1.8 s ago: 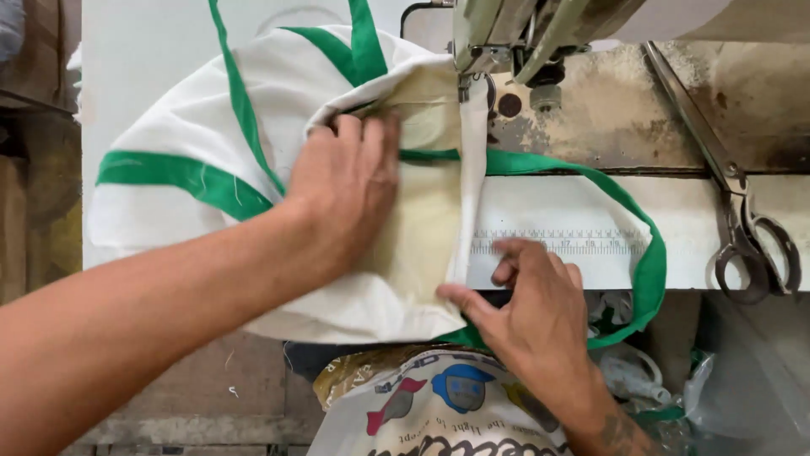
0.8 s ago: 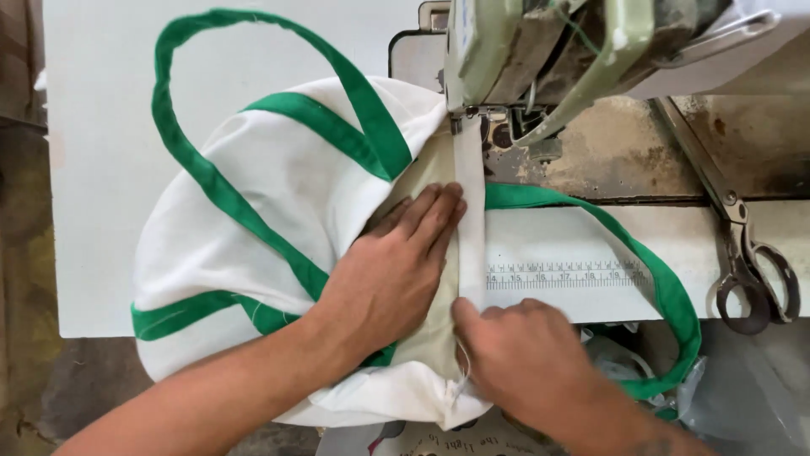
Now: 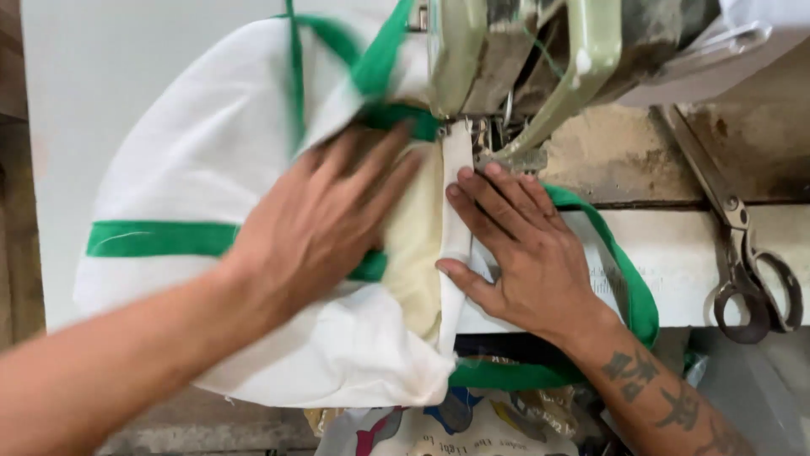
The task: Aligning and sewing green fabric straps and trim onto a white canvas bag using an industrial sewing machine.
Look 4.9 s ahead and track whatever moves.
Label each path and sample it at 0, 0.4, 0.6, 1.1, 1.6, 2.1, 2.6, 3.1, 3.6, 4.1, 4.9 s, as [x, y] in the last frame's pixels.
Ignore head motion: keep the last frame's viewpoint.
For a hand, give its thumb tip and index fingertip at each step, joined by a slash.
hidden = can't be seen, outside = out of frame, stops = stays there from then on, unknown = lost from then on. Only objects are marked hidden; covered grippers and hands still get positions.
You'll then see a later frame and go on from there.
white canvas bag with green straps: [285, 218] [302, 234] [310, 238] [310, 253] [296, 258] [290, 263] [293, 256] [294, 255] [294, 257] [287, 266] [292, 259]
left hand: [384, 213]/[400, 141] [343, 124]/[357, 110] [357, 98]/[358, 81] [430, 230]/[410, 229] [445, 251]/[416, 239] [412, 262]/[443, 223] [412, 276]/[417, 268] [408, 276]/[437, 236] [414, 278]/[423, 257] [447, 234]/[428, 234] [444, 249]/[435, 221]
right hand: [439, 263]/[450, 191] [441, 263]/[450, 191] [444, 264]/[449, 192] [474, 243]/[486, 195] [470, 238]/[459, 216] [454, 200]/[456, 204] [425, 192]/[467, 200] [439, 176]/[461, 180] [460, 180]/[469, 180] [465, 230]/[460, 197] [448, 190]/[471, 208]

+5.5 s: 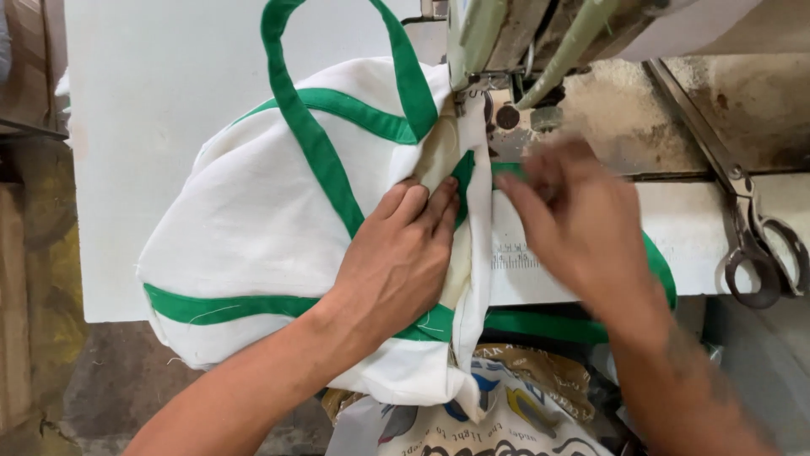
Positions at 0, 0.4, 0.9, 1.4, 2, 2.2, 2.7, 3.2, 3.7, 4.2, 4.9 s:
left hand: [451, 234]/[454, 186] [450, 232]/[456, 193] [450, 231]/[457, 208] [446, 223]/[459, 197] [464, 222]/[470, 207] [463, 226]/[469, 207] [460, 227]/[465, 214] [454, 230]/[464, 212] [454, 228]/[465, 199] [458, 228]/[462, 213] [463, 237]/[467, 218]
right hand: [491, 194]/[522, 189] [502, 259]/[526, 270] [478, 215]/[511, 200] [493, 195]/[507, 202] [503, 197]/[508, 199] [507, 192]/[511, 194] [487, 168]/[487, 166] [499, 288]/[511, 286] [504, 245]/[494, 224] [504, 201]/[491, 164] [492, 210]/[519, 188]

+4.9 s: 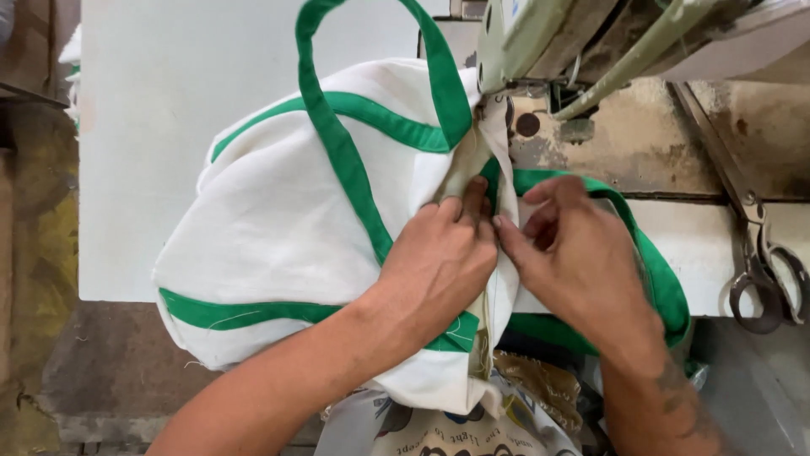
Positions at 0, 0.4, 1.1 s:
left hand: [474, 244]/[479, 226] [469, 244]/[472, 248] [469, 247]/[482, 210]
right hand: [506, 220]/[534, 199] [491, 260]/[500, 237] [497, 235]/[493, 185]

